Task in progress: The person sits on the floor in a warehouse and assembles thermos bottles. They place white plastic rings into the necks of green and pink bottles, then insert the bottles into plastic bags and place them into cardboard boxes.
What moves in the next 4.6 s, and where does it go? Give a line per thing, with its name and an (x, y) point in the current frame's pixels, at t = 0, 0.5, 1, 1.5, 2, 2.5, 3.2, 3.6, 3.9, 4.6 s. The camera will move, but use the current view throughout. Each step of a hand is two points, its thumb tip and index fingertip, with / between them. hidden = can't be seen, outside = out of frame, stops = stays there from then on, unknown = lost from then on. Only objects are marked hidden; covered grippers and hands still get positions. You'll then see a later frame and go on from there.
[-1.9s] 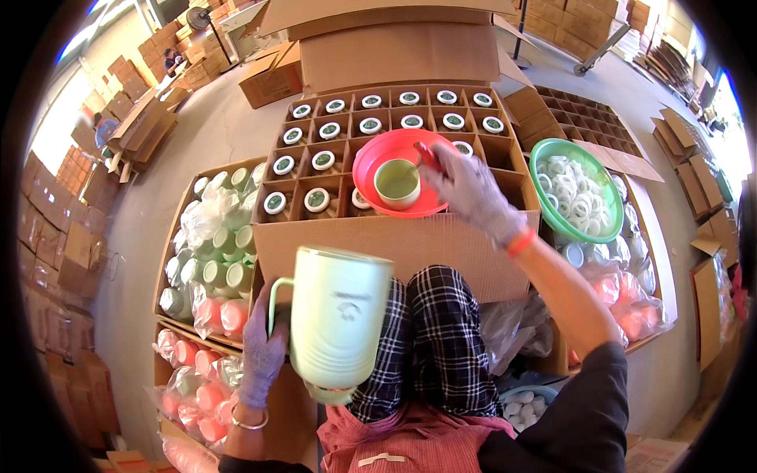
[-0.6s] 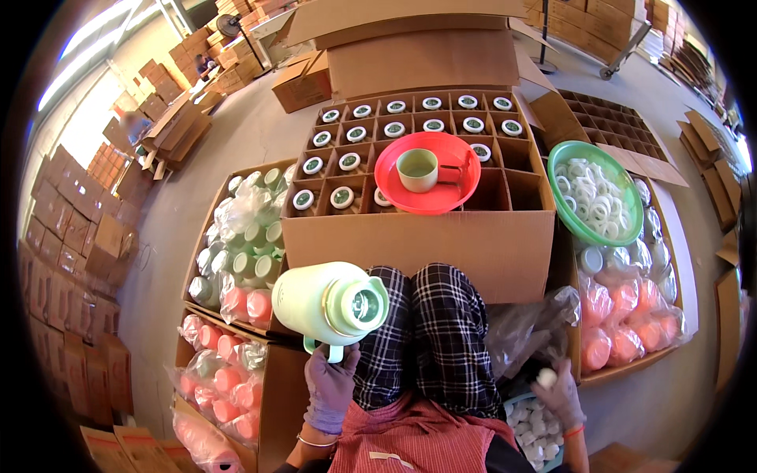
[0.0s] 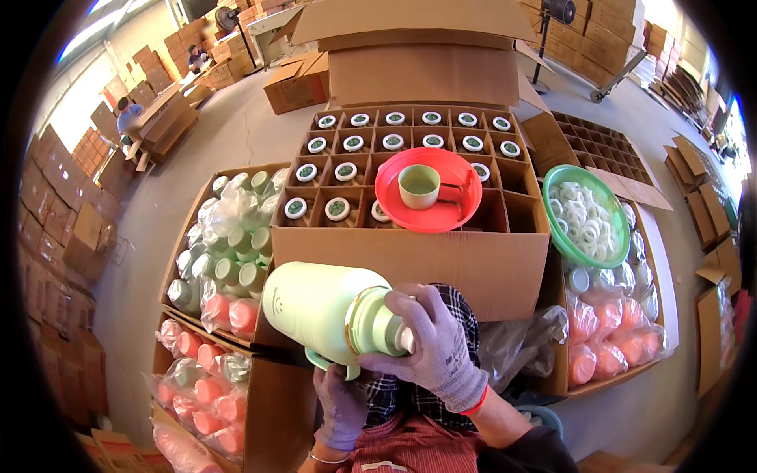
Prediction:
green thermos bottle: (329, 312) (302, 272) (307, 263) (348, 284) (335, 282) (418, 377) (411, 382) (407, 385) stops
green cup lid: (419, 186) (419, 186) (409, 251) (421, 251) (436, 252) (429, 322) (420, 334) (416, 341) (411, 347) (411, 347)
white bottle stopper: (406, 338) (365, 272) (388, 265) hidden hidden hidden hidden hidden hidden hidden
clear plastic bag: hidden hidden hidden hidden hidden hidden (204, 266) (194, 242) (240, 249) (366, 231)
left hand: (350, 361)/(355, 348) (330, 318)/(328, 306) (320, 310)/(329, 296) (336, 339)/(339, 329) (350, 343)/(361, 327) (363, 383)/(385, 372) (224, 265)/(218, 264) (246, 248)/(241, 237) (254, 300)/(246, 272) (336, 295)/(342, 288)
right hand: (365, 359)/(391, 295) (386, 234)/(404, 186) (407, 285)/(408, 242) (425, 221)/(392, 232) (435, 285)/(440, 212) (433, 327)/(404, 307) (416, 286)/(402, 279) (399, 279)/(383, 269) (351, 201)/(351, 211) (441, 243)/(445, 213)

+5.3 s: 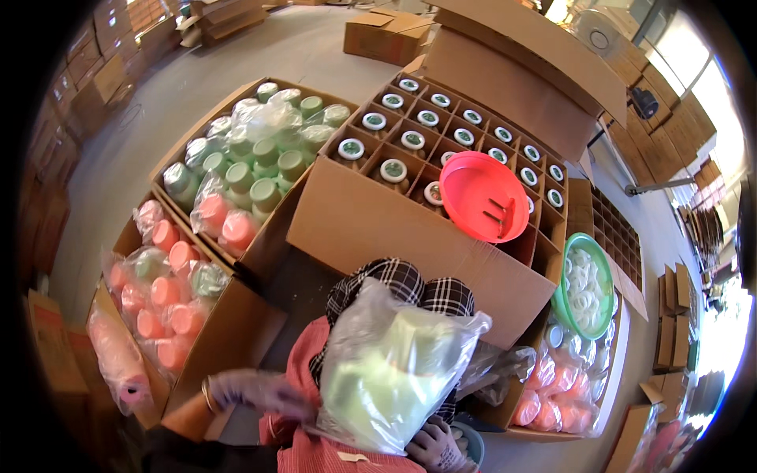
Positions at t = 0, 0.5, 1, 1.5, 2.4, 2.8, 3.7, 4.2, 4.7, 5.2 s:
green thermos bottle: (388, 381) (245, 349) (120, 250) (129, 242) (129, 242) hidden hidden hidden hidden hidden
green cup lid: (416, 335) (202, 312) (108, 241) (127, 239) (127, 239) hidden hidden hidden hidden hidden
clear plastic bag: (396, 364) (228, 344) (117, 248) (128, 239) (128, 239) hidden hidden hidden hidden hidden
pink thermos body: (190, 264) (190, 264) (190, 264) (190, 264) (194, 271) (159, 255) (408, 382) (410, 353) stops
pink cup lid: (183, 254) (183, 254) (183, 254) (183, 254) (454, 191) (492, 216) stops
pink thermos base with black center: hidden hidden hidden hidden hidden hidden (433, 344) (443, 346) (454, 268) (399, 178)
left hand: (310, 415)/(315, 412) (228, 375)/(242, 366) (133, 270)/(129, 269) (154, 245)/(148, 240) (200, 246)/(193, 243) (146, 232)/(135, 224) (351, 302)/(391, 316) (379, 343)/(401, 315) (433, 247)/(438, 221) (397, 183)/(389, 157)
right hand: (415, 449)/(408, 439) (363, 407)/(338, 396) (375, 299)/(364, 276) (356, 290)/(350, 270) (435, 220)/(451, 203) (485, 225)/(500, 203) (472, 357)/(477, 340) (477, 365)/(485, 330) (489, 247)/(494, 251) (514, 210)/(513, 197)

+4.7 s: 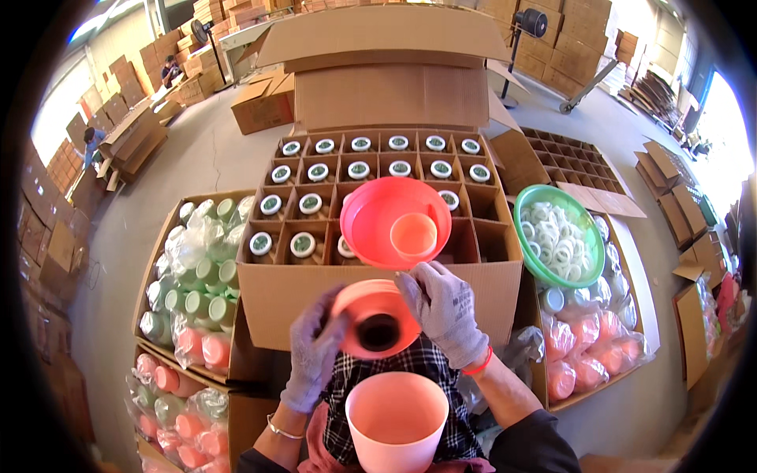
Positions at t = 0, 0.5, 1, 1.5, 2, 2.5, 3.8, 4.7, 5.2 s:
pink thermos body: (396, 422) (396, 422) (396, 422) (396, 422) (345, 434) (296, 445) (359, 440) (380, 452) (380, 452)
pink thermos base with black center: (376, 320) (309, 247) (307, 247) (307, 247) (307, 247) (307, 247) (321, 239) (341, 315) (374, 344)
silver glass liner: (447, 201) (454, 203) (453, 136) (351, 304) (336, 397) (334, 424) (371, 423) (380, 428) (380, 428)
left hand: (344, 312)/(342, 283) (308, 254)/(289, 235) (342, 242)/(323, 215) (291, 289)/(338, 270) (348, 414)/(353, 362) (345, 445)/(335, 395) (395, 407)/(403, 378) (336, 340)/(339, 303) (410, 398)/(405, 347)
right hand: (399, 283)/(411, 282) (445, 206)/(437, 193) (478, 141)/(479, 107) (415, 322)/(412, 277) (440, 449)/(436, 419) (345, 456)/(307, 394) (323, 237)/(312, 231) (346, 314)/(357, 291) (365, 358)/(356, 327)

